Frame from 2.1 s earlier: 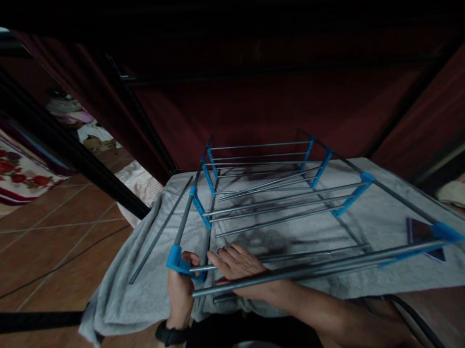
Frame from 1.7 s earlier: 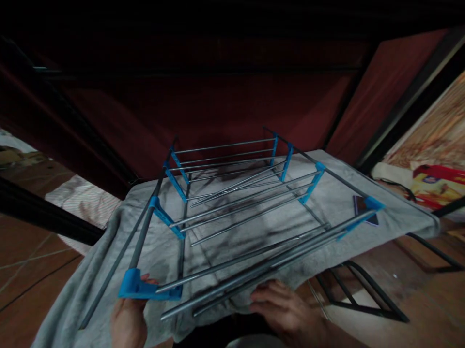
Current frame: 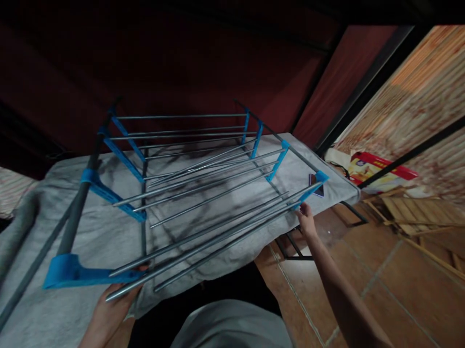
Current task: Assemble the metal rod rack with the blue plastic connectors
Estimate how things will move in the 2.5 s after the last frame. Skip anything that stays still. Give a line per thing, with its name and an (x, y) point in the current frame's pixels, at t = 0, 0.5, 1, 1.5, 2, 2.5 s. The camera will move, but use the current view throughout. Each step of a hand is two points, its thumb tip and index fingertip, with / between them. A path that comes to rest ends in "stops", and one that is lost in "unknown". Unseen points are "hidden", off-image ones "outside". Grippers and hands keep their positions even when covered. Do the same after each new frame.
metal rod rack with blue connectors: (207, 189) (207, 181) (216, 178) (210, 178) stops
silver metal rod: (240, 238) (240, 238) (188, 257) (218, 246) (217, 242) (215, 243)
right hand: (296, 210)/(299, 204) (288, 209)/(288, 209) (287, 218)/(292, 213) (205, 258)/(192, 256) (205, 253)/(190, 251) (205, 255)/(189, 253)

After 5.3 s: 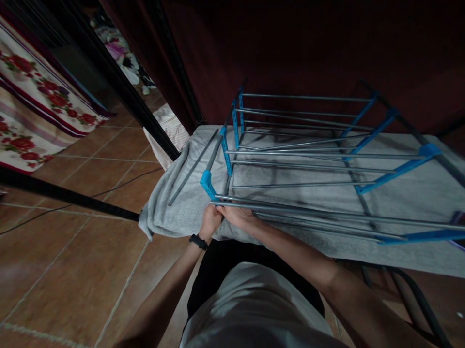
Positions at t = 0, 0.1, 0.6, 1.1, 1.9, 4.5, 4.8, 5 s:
metal rod rack with blue connectors: (302, 164) (302, 164) (300, 163) (295, 164) (299, 163) (292, 153) stops
left hand: (220, 210)/(223, 210) (221, 210)/(224, 209) (223, 209)/(225, 208) (223, 214)/(222, 206) (222, 214)/(221, 213) (279, 100)/(281, 94) (303, 125)/(309, 122) (303, 123)/(305, 125)
right hand: (219, 205)/(219, 206) (218, 206)/(219, 206) (216, 205)/(217, 207) (240, 230)/(233, 222) (260, 221)/(255, 213) (418, 110)/(407, 114) (395, 107)/(390, 106) (387, 110)/(382, 113)

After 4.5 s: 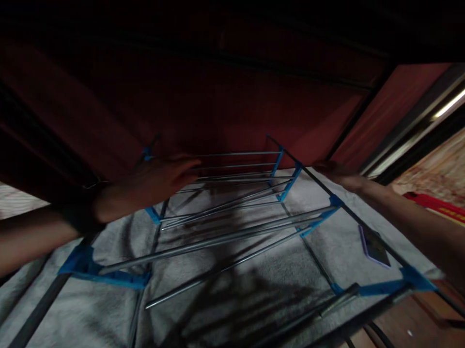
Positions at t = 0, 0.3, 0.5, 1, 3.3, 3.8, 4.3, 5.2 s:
left hand: (195, 176)/(199, 164) (236, 186)/(241, 180) (235, 182)/(238, 182) (235, 179)/(240, 176) (127, 200)/(132, 192) (148, 209)/(147, 202) (153, 215)/(152, 211) (155, 215)/(159, 208)
right hand: (317, 167)/(310, 168) (301, 162)/(297, 160) (296, 164)/(294, 165) (295, 165)/(294, 167) (229, 210)/(219, 211) (223, 208)/(212, 206) unknown

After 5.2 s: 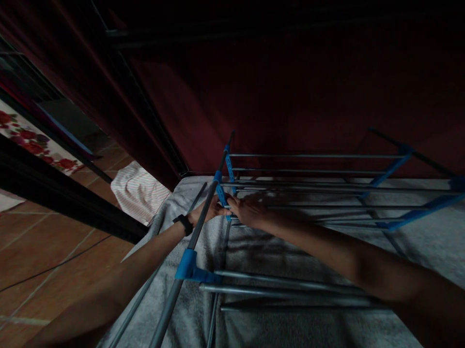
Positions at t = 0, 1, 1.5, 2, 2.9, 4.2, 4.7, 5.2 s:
metal rod rack with blue connectors: (312, 242) (314, 243) (315, 243) (310, 246) (315, 244) (314, 244) (331, 257) (337, 240)
left hand: (234, 213)/(234, 205) (235, 207)/(237, 204) (238, 205)/(235, 204) unknown
right hand: (234, 210)/(226, 203) (229, 204)/(230, 206) (230, 204)/(227, 204) (236, 206)/(232, 200) (263, 191)/(263, 190) (262, 189)/(262, 188) (273, 189)/(267, 178) unknown

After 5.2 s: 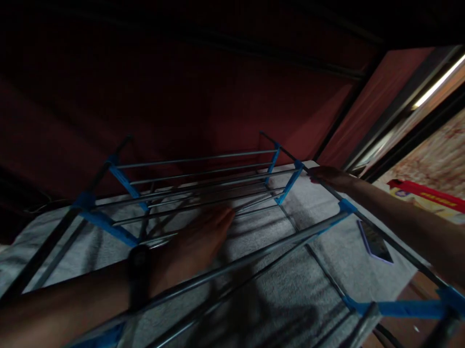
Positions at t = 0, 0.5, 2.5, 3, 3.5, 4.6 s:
metal rod rack with blue connectors: (229, 232) (235, 226) (234, 225) (223, 240) (229, 243) (232, 239)
silver metal rod: (229, 210) (228, 198) (223, 199) (220, 219) (220, 217) (221, 206)
left hand: (222, 233)/(237, 216) (252, 198)/(252, 199) (253, 194)/(256, 193) (263, 204)/(270, 201) (201, 231)/(211, 226) (198, 219)/(212, 210)

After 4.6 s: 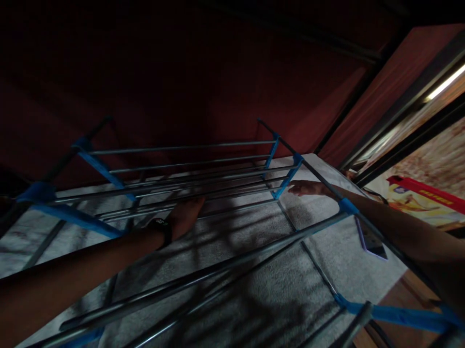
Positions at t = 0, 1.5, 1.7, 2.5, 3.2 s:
left hand: (190, 212)/(205, 202) (26, 346)/(50, 336) outside (121, 231)/(120, 230) (119, 236)/(119, 231)
right hand: (290, 190)/(286, 188) (223, 204)/(219, 207) stops

